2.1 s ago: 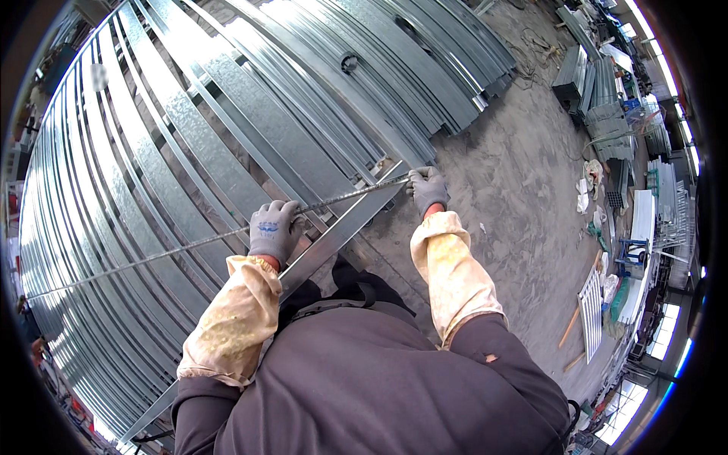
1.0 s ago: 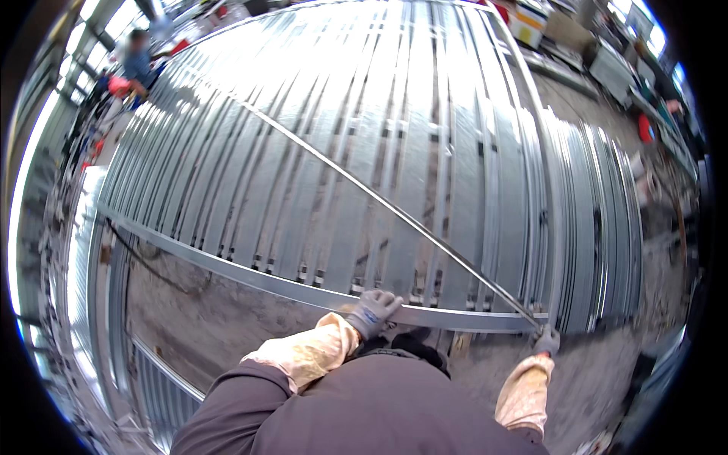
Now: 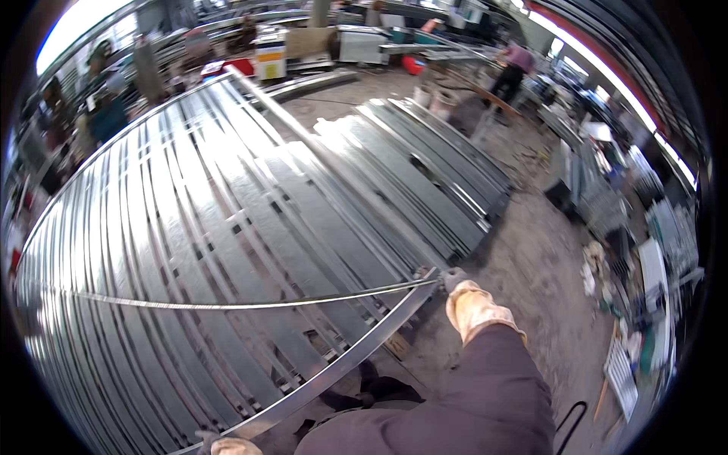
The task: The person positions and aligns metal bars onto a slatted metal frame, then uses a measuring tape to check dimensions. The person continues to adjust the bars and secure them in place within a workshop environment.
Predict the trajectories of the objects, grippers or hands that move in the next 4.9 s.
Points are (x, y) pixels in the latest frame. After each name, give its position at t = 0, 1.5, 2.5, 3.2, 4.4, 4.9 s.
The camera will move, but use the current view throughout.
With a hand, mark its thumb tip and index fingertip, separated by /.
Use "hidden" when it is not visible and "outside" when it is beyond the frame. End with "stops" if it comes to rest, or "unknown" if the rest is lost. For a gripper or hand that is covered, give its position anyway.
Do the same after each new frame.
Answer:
steel measuring tape: (233, 307) (163, 300) (147, 295) (152, 294) (352, 375) (456, 270)
left hand: (185, 391)/(170, 411) (194, 439)/outside (195, 440)/outside (195, 438)/outside (331, 411)/(316, 403) (421, 299)/(401, 289)
right hand: (442, 270)/(443, 272) (427, 265)/(429, 265) (422, 265)/(423, 263) (425, 265)/(424, 262) (471, 283)/(471, 284) (504, 212)/(500, 211)

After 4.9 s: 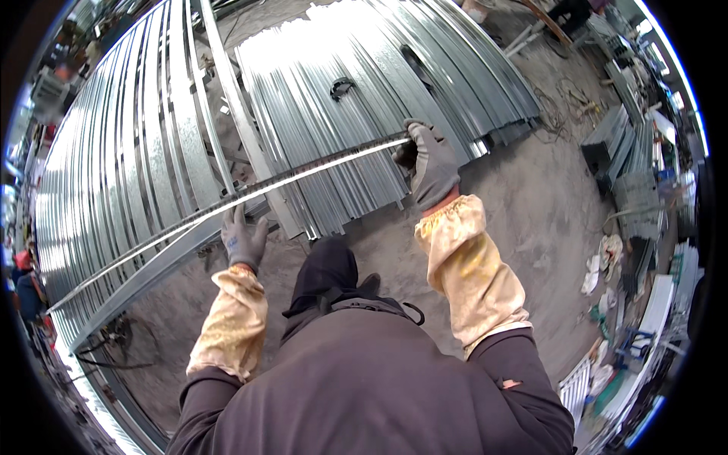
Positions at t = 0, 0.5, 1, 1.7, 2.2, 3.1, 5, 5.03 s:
steel measuring tape: (227, 205) (234, 127) (179, 56) (163, 5) (153, 20) (151, 14) (144, 36) (143, 40)
left hand: (262, 220)/(240, 202) (288, 208)/(256, 190) (298, 228)/(267, 213) (267, 81)/(253, 96) (216, 9)/(211, 14) outside (208, 1)/(201, 5) (210, 2)/(202, 6)
right hand: (416, 126)/(409, 122) (381, 48)/(375, 50) outside outside outside outside stops

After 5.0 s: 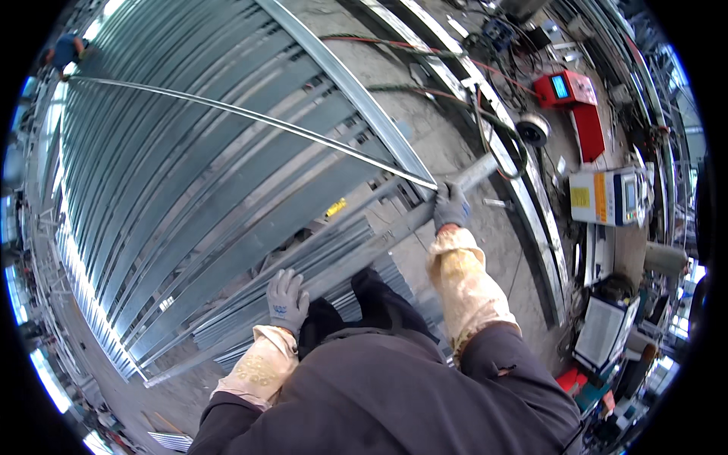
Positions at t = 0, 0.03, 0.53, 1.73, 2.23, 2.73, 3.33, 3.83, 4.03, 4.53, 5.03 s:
steel measuring tape: (259, 117) (255, 118) (208, 100) (201, 96) (201, 97) (202, 98) (204, 97) (203, 97) (201, 97) (202, 96) (237, 101)

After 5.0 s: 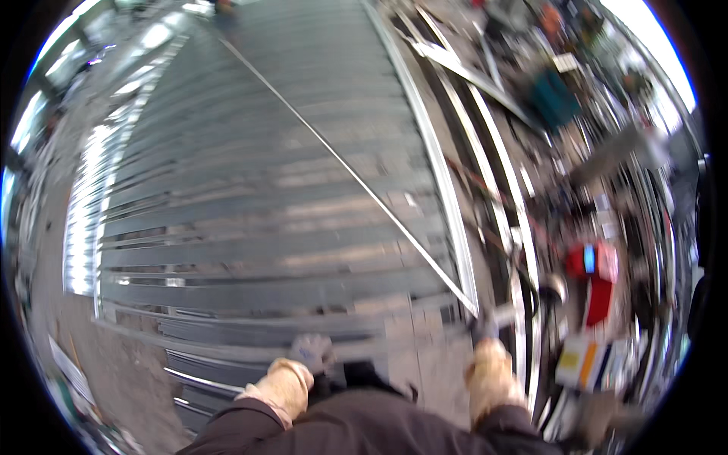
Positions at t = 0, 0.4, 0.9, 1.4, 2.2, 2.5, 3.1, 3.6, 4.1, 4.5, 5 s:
steel measuring tape: (347, 168) (369, 200) (377, 209) (412, 241) (342, 165) (321, 146) (304, 148) (238, 182) (217, 185) (182, 232) (119, 256)
left hand: (332, 358)/(325, 347) (323, 359)/(322, 344) (324, 359)/(322, 343) (324, 359)/(322, 343) (332, 361)/(327, 347) (336, 356)/(329, 344) (340, 353)/(335, 342) (338, 346)/(339, 341) (306, 347)/(311, 346) (249, 361)/(257, 361) (155, 373)/(160, 375)
right hand: (477, 313)/(480, 311) (475, 314)/(477, 315) (476, 315)/(476, 315) (479, 313)/(477, 314) (480, 316)/(482, 316) (475, 314)/(479, 314) (458, 329)/(462, 331) (350, 366)/(349, 368) (312, 365)/(310, 361) (275, 369)/(277, 368) (207, 342)/(208, 336)

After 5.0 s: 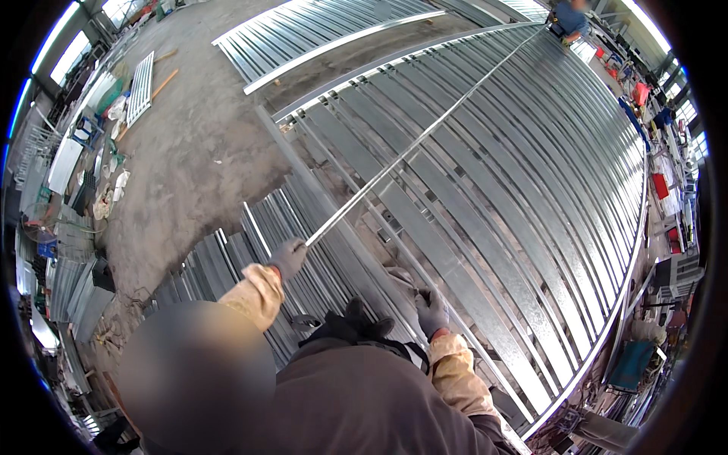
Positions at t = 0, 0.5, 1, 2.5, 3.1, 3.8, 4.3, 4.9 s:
steel measuring tape: (423, 136) (379, 105) (328, 89) (389, 52) (399, 52) (402, 48) stops
left hand: (307, 248)/(307, 252) (264, 162)/(264, 160) (278, 120)/(278, 119) (274, 124)/(276, 119) stops
right hand: (418, 300)/(421, 295) (361, 260)/(364, 250) (355, 242)/(359, 237) (350, 242)/(355, 240) stops

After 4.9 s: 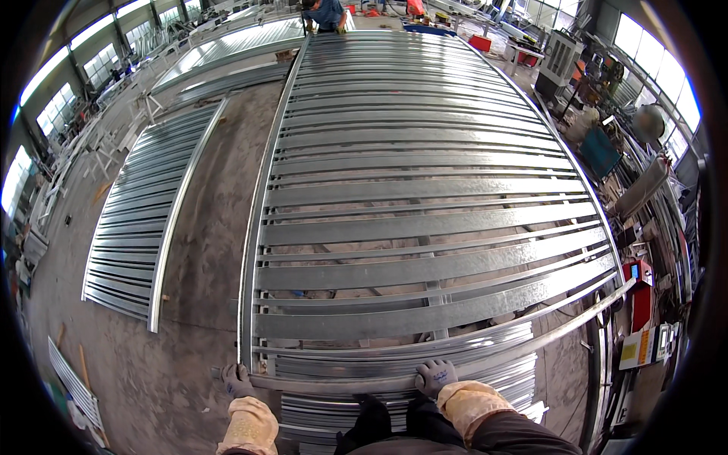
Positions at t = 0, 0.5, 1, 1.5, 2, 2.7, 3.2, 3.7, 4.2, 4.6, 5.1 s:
steel measuring tape: (259, 176) (261, 173) (260, 175) (260, 178) (259, 180) (261, 176) (467, 202) (556, 206) (600, 210) (615, 221) (613, 217)
left hand: (242, 366)/(237, 366) (243, 368)/(236, 365) (242, 369)/(237, 366) (243, 370)/(237, 367) (240, 371)/(235, 367) (248, 372)/(244, 372) (454, 365)/(445, 372) (545, 350)/(541, 341) (604, 297)/(608, 289) (612, 282)/(611, 281) (611, 267)/(610, 265)
right hand: (420, 377)/(421, 370) (420, 376)/(420, 369) (420, 377)/(421, 369) (420, 377)/(421, 369) (420, 377)/(421, 369) (418, 376)/(418, 369) (457, 356)/(450, 355) (564, 324)/(559, 326) (604, 310)/(602, 310) (620, 301)/(619, 300) (609, 322)/(605, 322)

